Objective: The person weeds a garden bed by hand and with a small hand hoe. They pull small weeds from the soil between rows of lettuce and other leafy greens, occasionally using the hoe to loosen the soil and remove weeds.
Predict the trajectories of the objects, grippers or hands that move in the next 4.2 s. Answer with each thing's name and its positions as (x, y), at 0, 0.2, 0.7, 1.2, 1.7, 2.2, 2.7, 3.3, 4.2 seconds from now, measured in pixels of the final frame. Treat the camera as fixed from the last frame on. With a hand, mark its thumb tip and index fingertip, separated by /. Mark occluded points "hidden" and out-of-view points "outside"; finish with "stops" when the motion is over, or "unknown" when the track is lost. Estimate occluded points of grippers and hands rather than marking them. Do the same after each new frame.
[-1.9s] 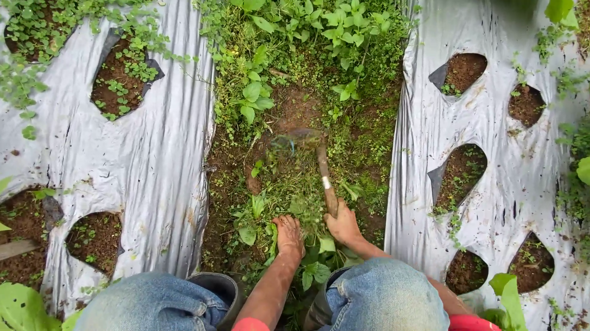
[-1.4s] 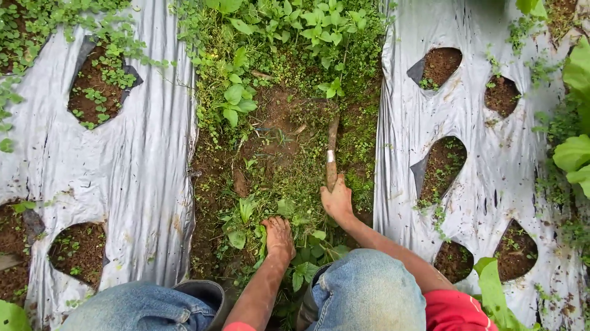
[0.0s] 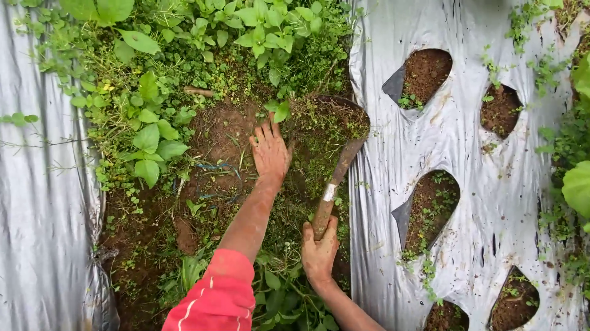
small hand hoe with wooden handle: (331, 188) (327, 187) (329, 195) (280, 162) (259, 180) (264, 174) (283, 101) (246, 223) (280, 70)
clump of small green weeds: (138, 143) (138, 143) (138, 143) (138, 143) (142, 110) (153, 120) (151, 119) (138, 127) (138, 127)
left hand: (293, 143)/(274, 118) (269, 137)/(277, 123) (285, 182)/(286, 150) (237, 254)/(240, 217) (159, 184)/(148, 141) (144, 165)/(159, 155) (144, 165)/(161, 155) (207, 205)/(206, 170) (229, 226)/(213, 192)
right hand: (309, 224)/(318, 222) (307, 222)/(316, 219) (307, 228)/(317, 224) (276, 201)/(282, 193) (268, 224)/(275, 210) (272, 217)/(282, 200) (267, 146)/(287, 133) (255, 256)/(258, 243) (259, 109)/(261, 106)

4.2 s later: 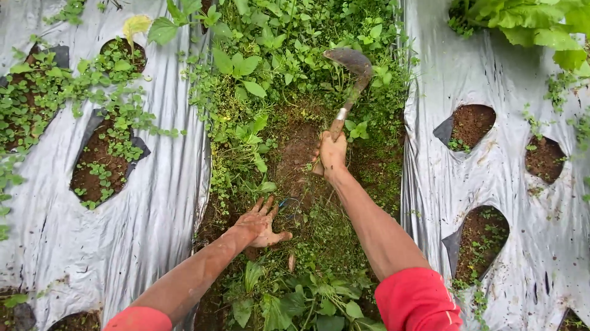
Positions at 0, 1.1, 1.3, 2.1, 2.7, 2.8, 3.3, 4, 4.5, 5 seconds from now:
small hand hoe with wooden handle: (343, 112) (308, 183) (327, 154) (298, 161) (302, 163) (302, 164) stops
clump of small green weeds: (242, 145) (242, 145) (242, 145) (248, 137) (257, 174) (257, 174) (265, 171) (249, 168) (265, 194) (269, 188)
left hand: (290, 235)/(276, 206) (287, 250)/(274, 218) (285, 249)/(274, 217) (232, 147)/(248, 120) (242, 136)/(258, 109) (228, 115)/(255, 83) (260, 171)/(253, 175) (230, 104)/(246, 79) (252, 212)/(256, 187) (223, 178)/(231, 170)
right hand: (323, 141)/(324, 139) (318, 211)/(318, 210) (314, 191)/(312, 189) (292, 190)/(293, 189) (290, 192)/(295, 188) (292, 192)/(297, 186) (290, 193)/(297, 183) (291, 191)/(297, 182) (289, 193)/(294, 184) (292, 195)/(294, 187)

